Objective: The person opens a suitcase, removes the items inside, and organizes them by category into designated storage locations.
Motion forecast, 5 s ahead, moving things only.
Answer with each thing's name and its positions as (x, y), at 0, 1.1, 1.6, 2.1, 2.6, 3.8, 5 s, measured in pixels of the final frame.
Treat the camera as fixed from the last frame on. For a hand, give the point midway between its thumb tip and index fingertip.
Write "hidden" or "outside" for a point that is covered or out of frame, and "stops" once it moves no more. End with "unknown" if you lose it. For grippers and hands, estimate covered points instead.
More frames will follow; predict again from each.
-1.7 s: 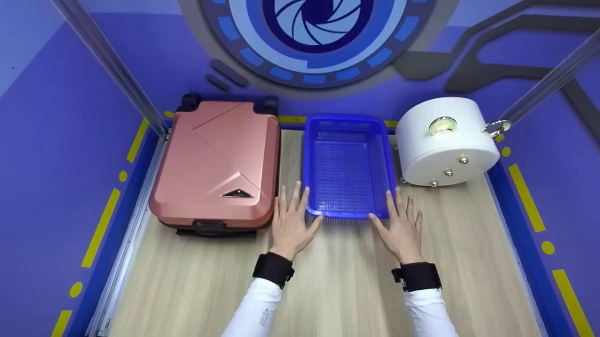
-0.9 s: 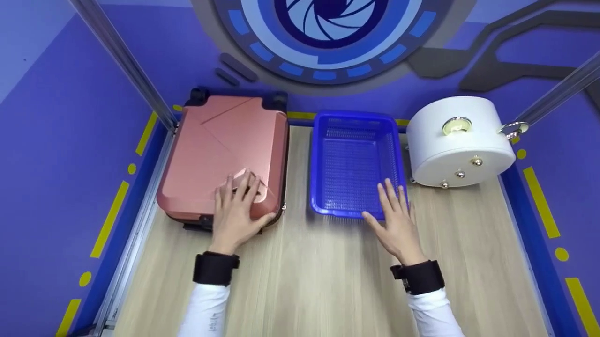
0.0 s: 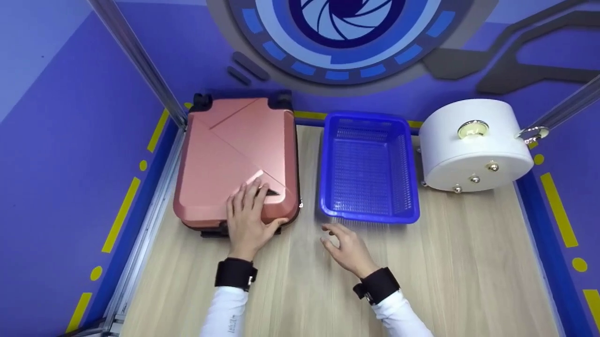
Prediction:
left hand: (281, 205) (266, 206) (266, 205) (266, 205) (266, 205) (266, 207) (254, 215)
right hand: (326, 236) (312, 211) (310, 211) (315, 220) (310, 232) (302, 228) (307, 232)

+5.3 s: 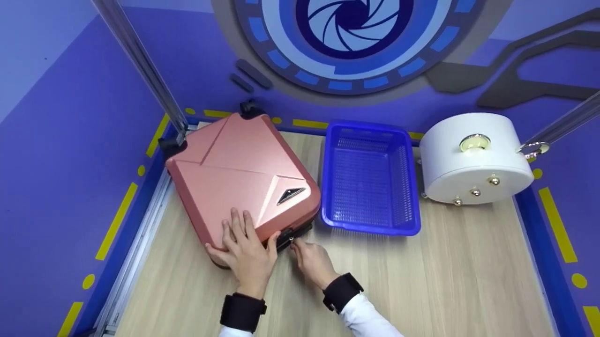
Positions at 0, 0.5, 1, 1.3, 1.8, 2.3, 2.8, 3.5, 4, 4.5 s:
pink hard-shell suitcase: (244, 184) (244, 184) (242, 185) (238, 183) (238, 177) stops
left hand: (264, 225) (258, 231) (255, 232) (266, 226) (278, 209) (275, 221) (265, 230) (286, 210) (291, 206) (292, 206)
right hand: (298, 248) (297, 249) (299, 248) (307, 239) (298, 249) (298, 248) (298, 248) (308, 237) (304, 244) (289, 250)

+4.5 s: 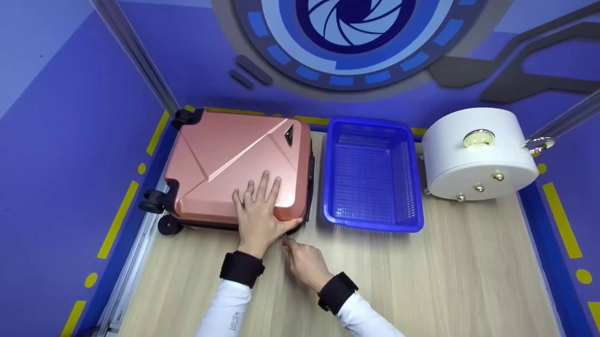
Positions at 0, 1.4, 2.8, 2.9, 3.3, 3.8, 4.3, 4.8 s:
left hand: (294, 203) (290, 245) (253, 247) (248, 246) (229, 246) (241, 250) (276, 244) (276, 245)
right hand: (291, 248) (273, 206) (273, 209) unknown

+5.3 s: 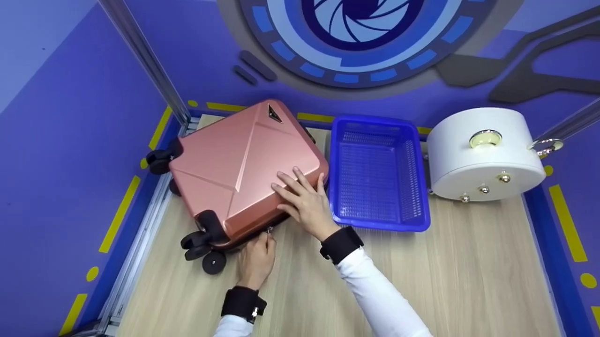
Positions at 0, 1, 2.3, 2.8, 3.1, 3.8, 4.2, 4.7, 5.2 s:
pink hard-shell suitcase: (245, 173) (245, 173) (247, 172) (258, 168) stops
left hand: (274, 245) (231, 266) (251, 270) (301, 254) (303, 250) (276, 254) (255, 252) (243, 251) (251, 255)
right hand: (278, 198) (278, 198) (288, 192) (281, 218) (285, 217) (287, 216) (287, 217) (288, 217) (292, 211)

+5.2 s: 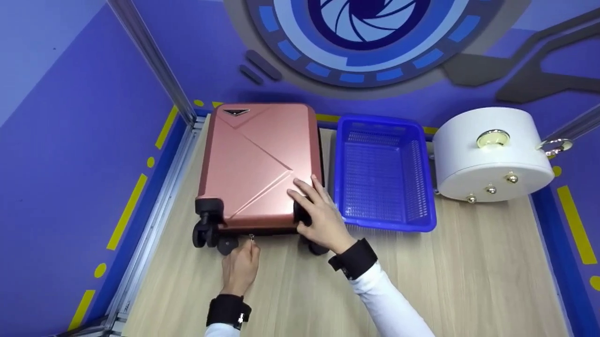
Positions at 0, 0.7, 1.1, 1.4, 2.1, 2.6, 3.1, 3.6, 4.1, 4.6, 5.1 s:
left hand: (256, 254) (243, 252) (232, 251) (224, 252) (211, 243) (205, 224) (205, 205) (190, 201) (243, 205) (283, 223) (283, 221)
right hand: (297, 210) (299, 210) (298, 210) (298, 210) (299, 210) (299, 210) (296, 212) (296, 215) (297, 224) (307, 237) (313, 238)

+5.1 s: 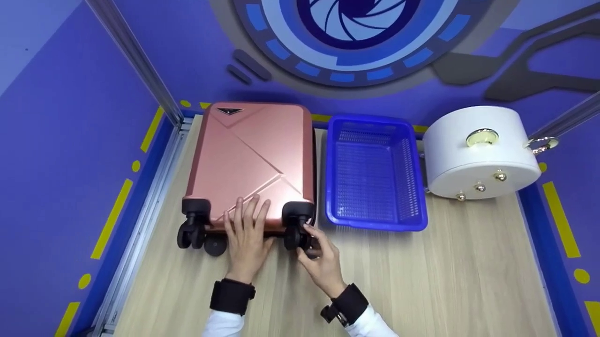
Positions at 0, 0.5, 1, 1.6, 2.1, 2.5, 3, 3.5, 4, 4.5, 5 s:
pink hard-shell suitcase: (252, 168) (250, 166) (246, 163) (233, 163) (227, 163) (218, 165) (210, 166) (198, 164) (192, 165) stops
left hand: (275, 225) (268, 223) (251, 218) (211, 210) (183, 215) (169, 211) (156, 205) (119, 206) (111, 211) (143, 223) (258, 238)
right hand: (306, 242) (302, 241) (294, 237) (307, 236) (305, 237) (300, 244) (294, 255) (296, 252) (296, 251) (324, 245) (363, 233)

